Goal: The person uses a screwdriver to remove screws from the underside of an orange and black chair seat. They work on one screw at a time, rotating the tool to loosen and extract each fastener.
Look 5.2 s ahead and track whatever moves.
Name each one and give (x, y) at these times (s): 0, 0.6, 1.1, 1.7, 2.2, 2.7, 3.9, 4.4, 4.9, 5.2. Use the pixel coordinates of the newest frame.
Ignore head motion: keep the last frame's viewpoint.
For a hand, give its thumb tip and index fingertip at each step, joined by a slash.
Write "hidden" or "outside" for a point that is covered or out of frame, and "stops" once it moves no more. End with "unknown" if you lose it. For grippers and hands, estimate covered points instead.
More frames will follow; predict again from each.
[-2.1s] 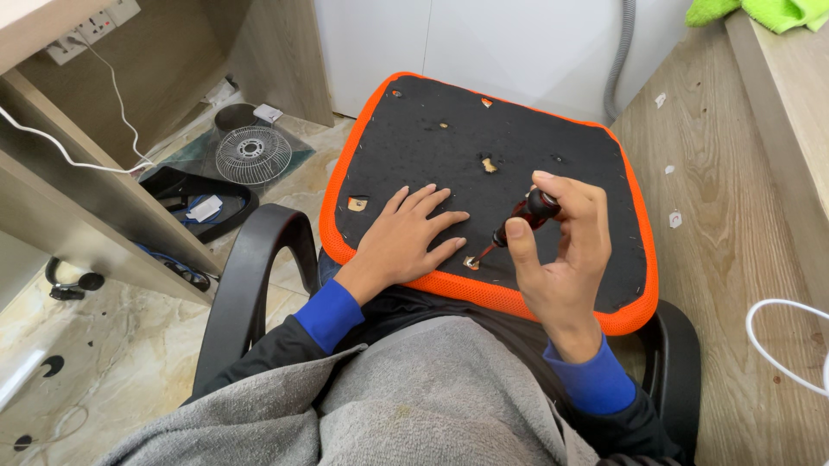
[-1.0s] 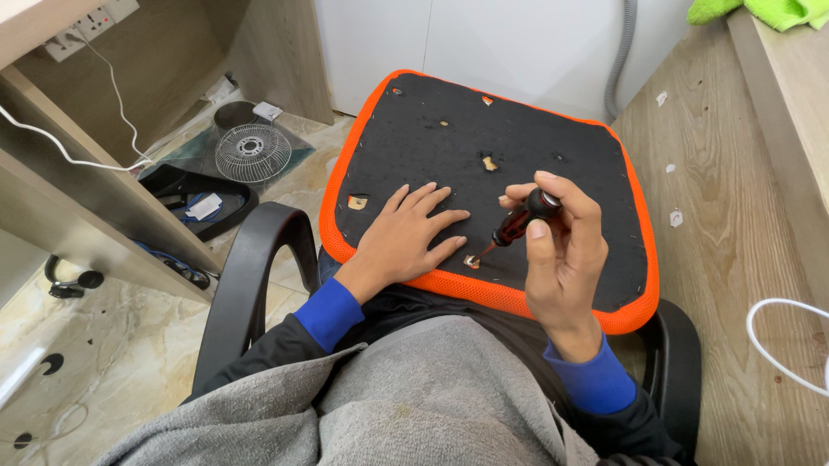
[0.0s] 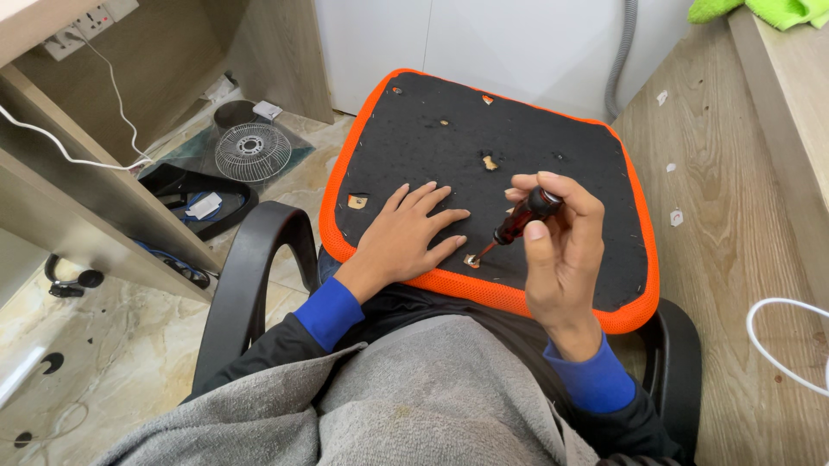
right hand: (533, 216)/(544, 181) (515, 216)/(537, 180) (528, 209)/(542, 171) (530, 217)/(537, 175) (533, 213)/(543, 172) (519, 214)/(536, 175) (529, 221)/(535, 182) (531, 212)/(545, 176) (536, 215)/(542, 172) (537, 216)/(542, 176)

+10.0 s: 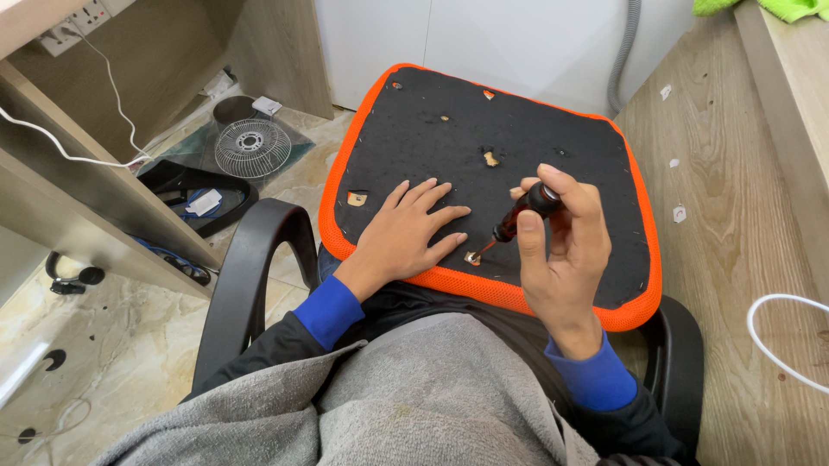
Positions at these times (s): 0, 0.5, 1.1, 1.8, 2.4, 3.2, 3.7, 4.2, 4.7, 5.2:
red and black screwdriver: (516, 219) (521, 218) (513, 218) (515, 218) (523, 218) (515, 218) (519, 218) (521, 221) (542, 226) (545, 227)
right hand: (526, 211)/(544, 171) (537, 216)/(550, 177) (528, 216)/(540, 175) (525, 210)/(543, 171) (538, 215)/(552, 173) (529, 213)/(547, 171) (535, 213)/(550, 171) (531, 233)/(547, 179) (582, 240)/(543, 209) (604, 231)/(539, 216)

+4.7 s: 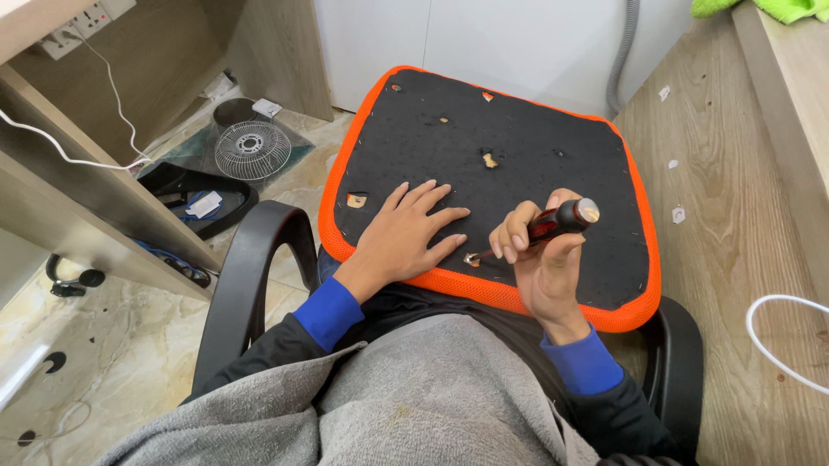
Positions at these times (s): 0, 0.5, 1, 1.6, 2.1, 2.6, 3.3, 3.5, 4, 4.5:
left hand: (461, 241)/(463, 213) (461, 241)/(463, 213) (460, 242)/(463, 213) (460, 242)/(463, 214) (460, 242)/(463, 213) (472, 255)/(463, 203) stops
right hand: (581, 242)/(541, 211) (602, 232)/(538, 218) (583, 245)/(533, 220) (588, 228)/(528, 225) (592, 226)/(526, 225) (594, 223)/(526, 232) (588, 232)/(532, 213) (591, 226)/(528, 222) (600, 223)/(534, 228) (602, 225)/(539, 218)

